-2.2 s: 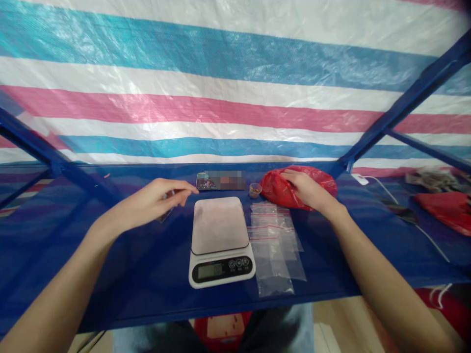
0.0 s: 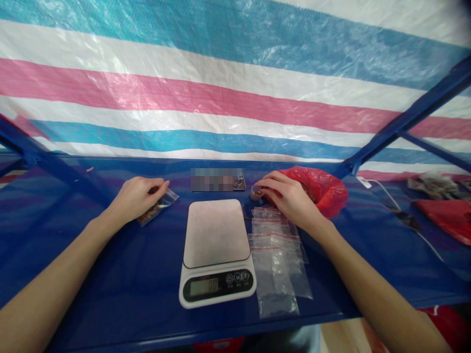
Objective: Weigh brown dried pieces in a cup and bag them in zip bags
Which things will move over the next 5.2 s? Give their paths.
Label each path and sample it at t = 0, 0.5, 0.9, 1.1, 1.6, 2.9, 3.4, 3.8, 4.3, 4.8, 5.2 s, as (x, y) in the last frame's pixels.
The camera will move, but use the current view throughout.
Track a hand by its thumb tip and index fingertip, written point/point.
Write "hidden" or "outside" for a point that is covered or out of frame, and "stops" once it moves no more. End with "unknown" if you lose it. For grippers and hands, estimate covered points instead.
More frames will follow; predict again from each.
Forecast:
right hand: (264, 187)/(253, 189) (263, 187)/(250, 188) (257, 195)/(250, 197) (249, 212)/(249, 211) (246, 215)/(245, 219) (296, 177)/(290, 177) (285, 187)/(274, 187) (285, 192)/(279, 193) (293, 192)/(277, 190) (294, 179)/(288, 183) (287, 176)/(283, 176)

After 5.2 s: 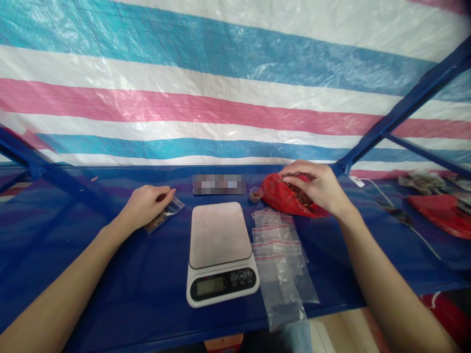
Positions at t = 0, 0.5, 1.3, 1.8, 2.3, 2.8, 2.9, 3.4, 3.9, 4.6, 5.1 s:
right hand: (283, 177)/(280, 178) (257, 191)/(250, 193) (260, 191)/(249, 189) (262, 188)/(251, 190) (269, 219)/(268, 218) (268, 218)/(261, 221) (266, 219)/(259, 222) (253, 218)/(260, 220) (255, 218)/(253, 217) (261, 216)/(260, 219) (257, 215)/(254, 218)

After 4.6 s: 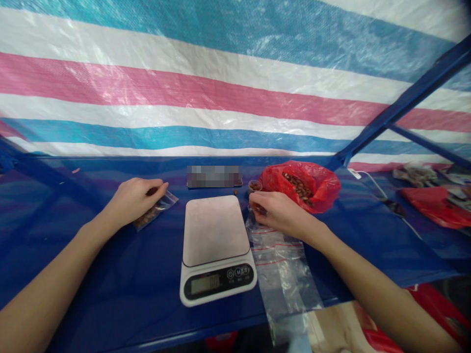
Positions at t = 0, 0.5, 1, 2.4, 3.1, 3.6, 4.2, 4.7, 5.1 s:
bunch of clear zip bags: (287, 290) (287, 290) (287, 290) (286, 285) (281, 278) (294, 239) (281, 251) stops
right hand: (259, 210)/(257, 213) (254, 208)/(252, 212) (252, 202)/(249, 206) (305, 321)/(276, 297) (293, 326)/(269, 299) (310, 280)/(287, 260) (240, 190)/(237, 194) (250, 176)/(248, 176) (271, 171)/(265, 167)

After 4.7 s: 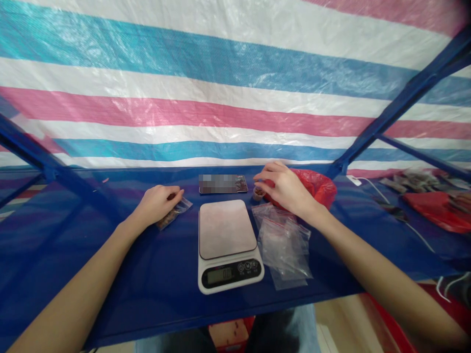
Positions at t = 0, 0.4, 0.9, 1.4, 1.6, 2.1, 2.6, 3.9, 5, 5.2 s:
right hand: (254, 182)/(253, 182) (272, 177)/(267, 174) (291, 187)/(277, 182) (287, 175)/(281, 175) (287, 175)/(281, 175) (286, 175)/(284, 175) (284, 174)/(281, 173) (288, 169)/(282, 169) (260, 186)/(258, 187) (258, 189)/(256, 191)

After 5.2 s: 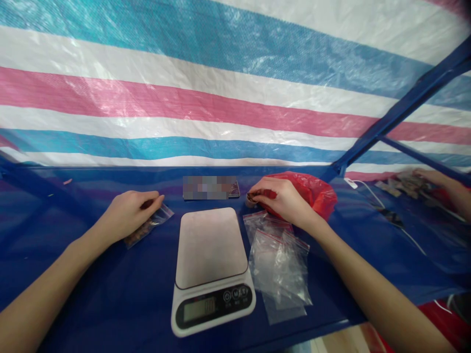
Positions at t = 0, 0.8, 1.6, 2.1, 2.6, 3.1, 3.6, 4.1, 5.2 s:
right hand: (252, 196)/(249, 198) (257, 197)/(250, 195) (257, 194)/(252, 195) (253, 205)/(250, 208) (241, 234)/(245, 235) (259, 190)/(258, 193) (265, 180)/(265, 190) (229, 201)/(230, 202) (262, 186)/(261, 193)

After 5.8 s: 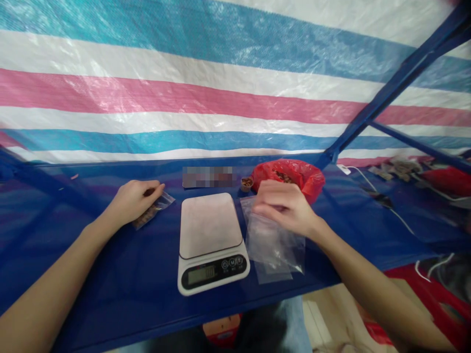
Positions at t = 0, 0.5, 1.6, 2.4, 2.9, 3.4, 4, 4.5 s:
small clear cup: (247, 184) (247, 184) (232, 187) (212, 215) stops
small clear zip bag: hidden hidden hidden hidden hidden hidden (269, 223) (228, 169)
left hand: (166, 188)/(153, 200) (165, 188)/(152, 199) (164, 187)/(155, 200) (164, 188)/(156, 200) (164, 189)/(152, 201) (162, 186)/(152, 200) (135, 169)/(147, 172) (228, 183)/(235, 136)
right hand: (253, 211)/(257, 219) (251, 287)/(251, 289) (228, 192)/(221, 161) (245, 177)/(241, 165) (248, 182)/(241, 174) (252, 178)/(246, 171) (264, 225)/(266, 223) (250, 160)/(247, 165)

